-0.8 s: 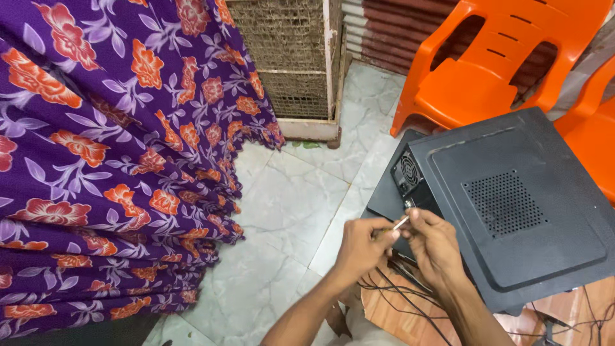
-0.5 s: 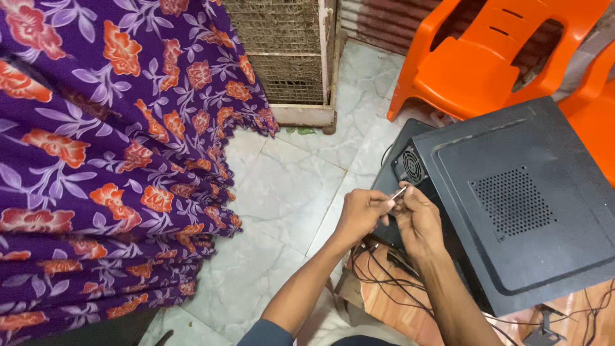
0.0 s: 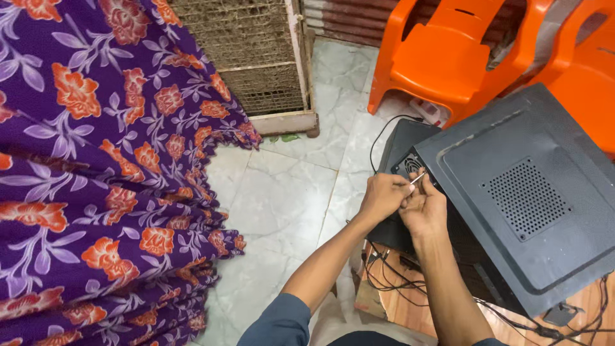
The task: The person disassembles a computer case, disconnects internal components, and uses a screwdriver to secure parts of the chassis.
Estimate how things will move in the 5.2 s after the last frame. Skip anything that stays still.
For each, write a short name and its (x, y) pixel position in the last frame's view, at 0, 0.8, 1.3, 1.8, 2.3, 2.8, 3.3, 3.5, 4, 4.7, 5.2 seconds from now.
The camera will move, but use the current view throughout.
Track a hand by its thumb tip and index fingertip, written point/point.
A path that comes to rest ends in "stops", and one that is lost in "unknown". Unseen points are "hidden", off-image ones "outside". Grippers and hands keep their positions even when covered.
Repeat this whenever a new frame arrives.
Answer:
yellow-handled screwdriver: (409, 185) (414, 181) (411, 178) (400, 191) (398, 189) (394, 189) (396, 185) (389, 189) (395, 190) (404, 180) (412, 177)
left hand: (411, 187)/(411, 188) (421, 193)/(414, 180) (415, 177)/(411, 171) (388, 186)/(391, 208) (392, 196)/(390, 186) (387, 196)/(382, 194) (376, 189)/(382, 198) (380, 196)/(379, 186) (382, 196)/(383, 194) (392, 182)/(397, 195) (409, 181)/(405, 189)
right hand: (429, 176)/(422, 173) (430, 176)/(423, 172) (425, 176)/(415, 176) (419, 178)/(412, 178) (406, 183)/(402, 183) (405, 182)/(397, 181) (408, 182)/(398, 174) (402, 180)/(394, 181) (403, 179)/(398, 181) (432, 178)/(428, 189) (526, 117)/(555, 117)

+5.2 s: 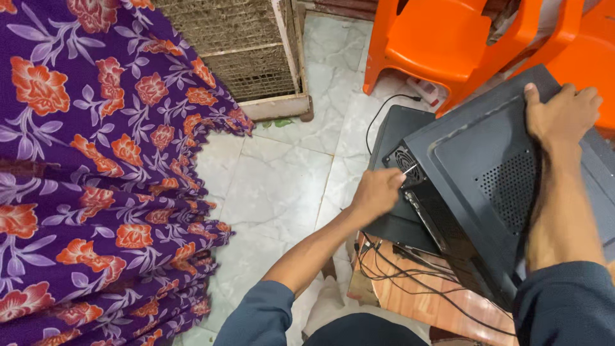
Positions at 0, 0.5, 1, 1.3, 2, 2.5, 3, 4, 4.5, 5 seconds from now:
dark grey computer case: (509, 190) (509, 191) (515, 190) (520, 187) (538, 185) (538, 185) (538, 185) (512, 186) (600, 169) (572, 126)
yellow-handled screwdriver: (404, 173) (403, 174) (408, 166) (417, 163) (407, 287) (497, 289) (511, 277) stops
left hand: (402, 175)/(398, 183) (400, 175)/(397, 178) (402, 180)/(398, 177) (412, 172)/(407, 171) (421, 282)/(417, 280) (498, 293)/(504, 281) (464, 312)/(463, 314) (407, 217)/(427, 217) (432, 195)/(445, 206) (402, 184)/(398, 179)
right hand: (531, 98)/(564, 96) (533, 100)/(562, 101) (535, 95)/(567, 97) (537, 106)/(581, 83) outside (546, 337)/(538, 325) outside (546, 82)/(568, 92) unknown

